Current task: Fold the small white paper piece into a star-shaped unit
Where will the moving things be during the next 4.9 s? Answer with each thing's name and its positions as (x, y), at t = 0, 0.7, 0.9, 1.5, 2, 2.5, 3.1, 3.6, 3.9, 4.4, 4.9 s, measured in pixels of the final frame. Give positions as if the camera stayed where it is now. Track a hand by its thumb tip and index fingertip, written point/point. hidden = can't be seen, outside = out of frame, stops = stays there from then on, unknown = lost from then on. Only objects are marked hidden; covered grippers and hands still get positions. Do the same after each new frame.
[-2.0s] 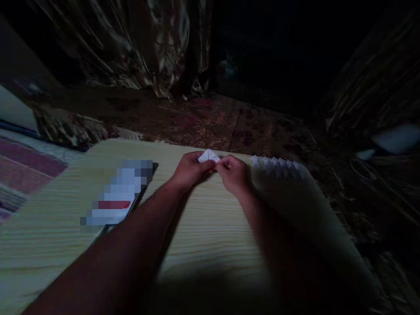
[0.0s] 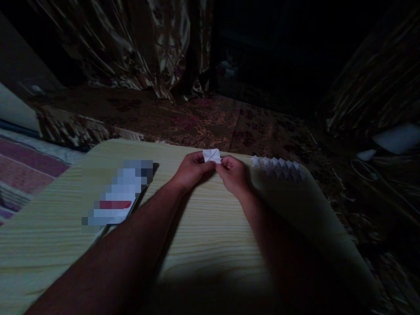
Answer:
left hand: (218, 165)/(217, 162) (216, 164)/(215, 160) (215, 163)/(214, 161) (215, 165)/(214, 163) (215, 165)/(214, 163) (215, 165)/(213, 163) (210, 157)/(208, 160) (215, 164)/(212, 164) (211, 159)/(206, 159) (217, 163)/(214, 161) (212, 159)/(209, 159)

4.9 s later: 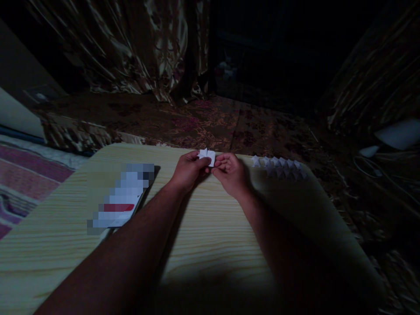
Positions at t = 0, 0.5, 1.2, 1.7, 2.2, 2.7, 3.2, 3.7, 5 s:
small white folded paper piece: (207, 157) (208, 158) (208, 158) (207, 158) (207, 159) (210, 164) (210, 168) (211, 175) (215, 178)
left hand: (212, 161)/(210, 160) (213, 162)/(212, 161) (213, 163)/(212, 160) (212, 164)/(210, 163) (213, 165)/(210, 163) (213, 165)/(209, 166) (212, 165)/(210, 166) (214, 170)/(212, 172) (217, 174)/(215, 175)
right hand: (214, 169)/(218, 160) (215, 168)/(213, 165) (215, 169)/(213, 162) (215, 169)/(213, 162) (217, 167)/(213, 163) (216, 167)/(216, 162) (216, 167)/(214, 165) (218, 168)/(218, 168) (220, 170)/(220, 170)

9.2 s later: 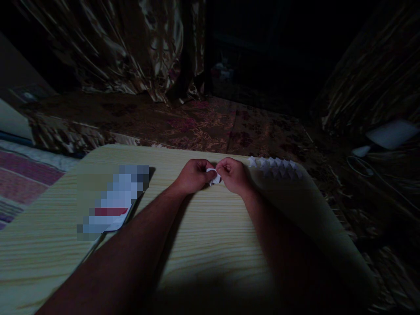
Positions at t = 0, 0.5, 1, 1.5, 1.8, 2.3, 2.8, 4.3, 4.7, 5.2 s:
small white folded paper piece: (215, 177) (213, 173) (213, 174) (214, 176) (215, 174) (210, 164) (212, 158) stops
left hand: (216, 174)/(214, 175) (216, 170)/(213, 172) (217, 172)/(213, 173) (217, 174)/(215, 175) (217, 173)/(216, 174) (216, 170)/(213, 169) (215, 168)/(215, 164) (210, 165)/(209, 167) stops

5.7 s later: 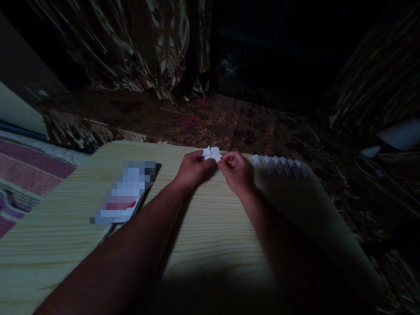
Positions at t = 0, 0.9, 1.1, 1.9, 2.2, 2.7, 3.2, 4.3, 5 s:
right hand: (220, 161)/(223, 160) (220, 160)/(220, 162) (219, 161)/(220, 162) (221, 162)/(221, 162) (220, 163)/(219, 162) (220, 163)/(218, 162) (220, 164)/(216, 167) (219, 162)/(219, 165) (220, 163)/(219, 165)

